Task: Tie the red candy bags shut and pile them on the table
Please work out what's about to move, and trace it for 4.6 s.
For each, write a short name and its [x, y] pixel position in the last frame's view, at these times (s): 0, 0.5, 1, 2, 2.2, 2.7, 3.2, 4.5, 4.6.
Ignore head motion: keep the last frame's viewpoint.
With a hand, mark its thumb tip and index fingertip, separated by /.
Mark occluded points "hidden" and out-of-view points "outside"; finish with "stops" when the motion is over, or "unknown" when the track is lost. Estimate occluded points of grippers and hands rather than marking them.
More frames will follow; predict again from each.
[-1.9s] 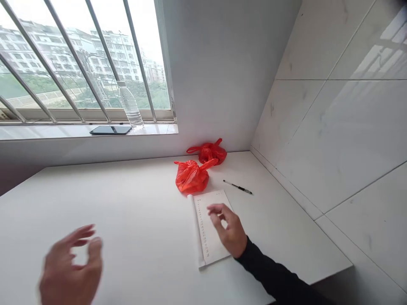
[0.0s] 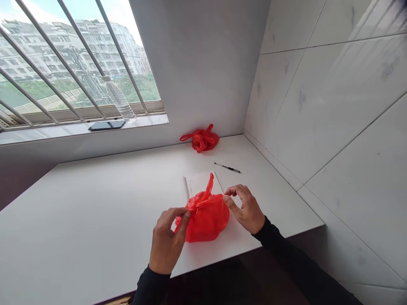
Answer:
red plastic candy bag: [205, 217] [202, 214] [201, 219] [197, 231] [195, 230] [199, 226] [198, 224] [197, 217] [197, 219]
left hand: [189, 213]/[191, 214] [182, 219]/[178, 205] [165, 225]/[169, 218] [183, 230]/[175, 220] [182, 229]/[181, 223] [182, 226]/[185, 219] [181, 220]/[181, 216] [166, 201]/[171, 205] [167, 190]/[175, 203]
right hand: [223, 199]/[223, 199] [230, 199]/[229, 190] [227, 204]/[228, 206] [215, 224]/[204, 213] [215, 229]/[203, 221] [221, 217]/[216, 212] [225, 208]/[221, 207] [239, 183]/[234, 182] [228, 185]/[222, 184]

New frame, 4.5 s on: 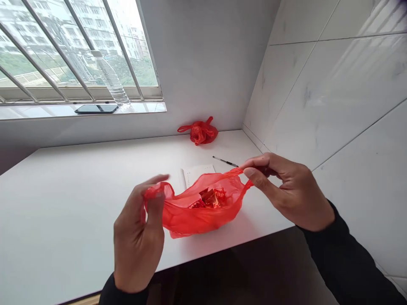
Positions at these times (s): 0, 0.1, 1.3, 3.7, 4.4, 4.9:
red plastic candy bag: [202, 208] [203, 209] [202, 240] hidden hidden hidden
red plastic candy bag: [202, 134] [202, 134] [202, 134] [202, 134] [194, 133] [193, 177]
left hand: [169, 189]/[173, 194] [170, 178]/[178, 192] [181, 211]/[194, 196] unknown
right hand: [249, 174]/[243, 173] [239, 175]/[231, 173] [191, 208]/[186, 208] [201, 237]/[200, 233] [188, 132]/[190, 131] [209, 163]/[205, 162]

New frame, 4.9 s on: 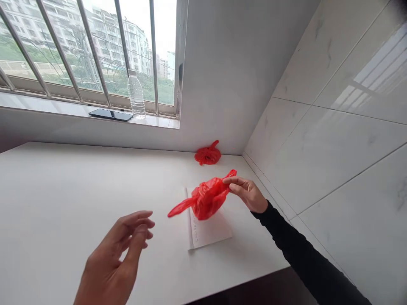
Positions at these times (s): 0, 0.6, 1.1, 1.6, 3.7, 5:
red plastic candy bag: [209, 198] [229, 260] [229, 261] [234, 255] [235, 261] [219, 274]
left hand: [146, 229]/[144, 219] [215, 257]/[216, 262] [215, 266]/[218, 270] [211, 273]/[215, 265] [222, 280]/[206, 240] [202, 288]/[193, 247]
right hand: [229, 187]/[223, 184] [242, 246]/[239, 245] [246, 254]/[246, 257] [261, 246]/[259, 247] [255, 300]/[236, 291] outside/[201, 263]

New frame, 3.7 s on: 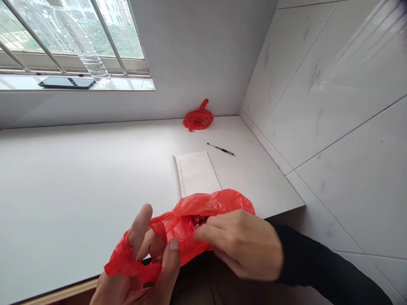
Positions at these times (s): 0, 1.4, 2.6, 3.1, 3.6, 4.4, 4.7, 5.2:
red plastic candy bag: [194, 225] [187, 233] [193, 235] [202, 235] [198, 227] [190, 222] [197, 228] [211, 221]
left hand: [174, 244]/[139, 215] [154, 252]/[121, 225] [165, 255]/[144, 222] [170, 252]/[143, 216] [178, 253]/[194, 222] [201, 226]/[211, 220] [223, 216]/[223, 202] [208, 190]/[204, 221]
right hand: [217, 251]/[199, 247] [198, 252]/[181, 221] unknown

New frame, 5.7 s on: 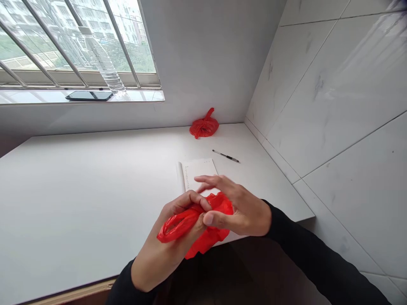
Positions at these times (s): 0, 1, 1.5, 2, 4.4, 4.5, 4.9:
red plastic candy bag: [207, 227] [207, 225] [213, 242] outside hidden hidden hidden
red plastic candy bag: [204, 127] [204, 127] [204, 127] [204, 127] [177, 181] [184, 227] [200, 253]
left hand: [211, 216]/[208, 215] [168, 244]/[177, 221] [176, 248]/[182, 265] outside unknown
right hand: [204, 220]/[198, 183] [236, 196]/[242, 206] [233, 218]/[230, 210] [216, 230]/[214, 228] [207, 187]/[198, 184] [214, 212]/[208, 213] [208, 238]/[196, 231]

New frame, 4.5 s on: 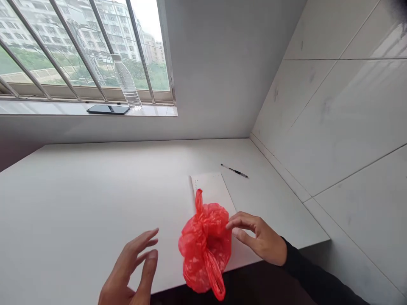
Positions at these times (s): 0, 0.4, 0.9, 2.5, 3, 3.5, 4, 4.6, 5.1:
red plastic candy bag: [205, 246] [222, 277] [227, 253] [239, 267] [242, 235] [225, 248] [222, 247] [222, 248] [224, 251]
left hand: [157, 256]/[155, 231] [211, 273]/[202, 253] [203, 246]/[206, 222] unknown
right hand: [235, 231]/[228, 232] [228, 260]/[216, 251] [248, 232]/[239, 211] [299, 266]/[302, 273] [309, 190]/[302, 178] [240, 252]/[223, 243] [238, 233]/[237, 228] [237, 233]/[229, 229] [252, 241]/[247, 243]

